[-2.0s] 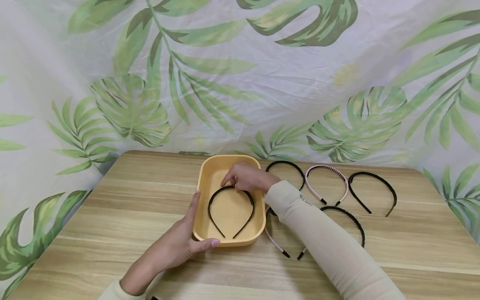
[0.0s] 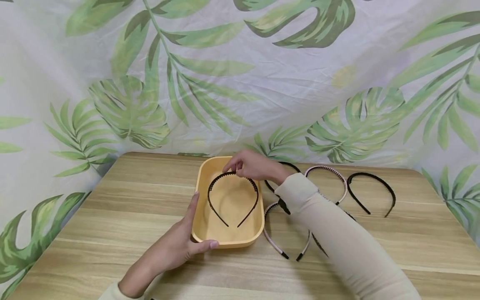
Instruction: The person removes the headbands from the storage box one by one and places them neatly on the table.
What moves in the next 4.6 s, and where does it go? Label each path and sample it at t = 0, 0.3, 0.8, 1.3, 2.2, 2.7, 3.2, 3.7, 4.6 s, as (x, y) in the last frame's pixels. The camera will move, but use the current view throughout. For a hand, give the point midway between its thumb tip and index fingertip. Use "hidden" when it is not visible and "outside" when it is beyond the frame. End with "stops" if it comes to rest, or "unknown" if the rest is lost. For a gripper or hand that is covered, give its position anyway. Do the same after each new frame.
black toothed headband: (233, 197) (241, 196) (262, 196) (286, 203) (342, 223) (372, 233) (388, 239) (394, 244) (393, 245)
right hand: (223, 171) (229, 168) (248, 169) (269, 176) (318, 194) (346, 201) (362, 207) (369, 212) (367, 214)

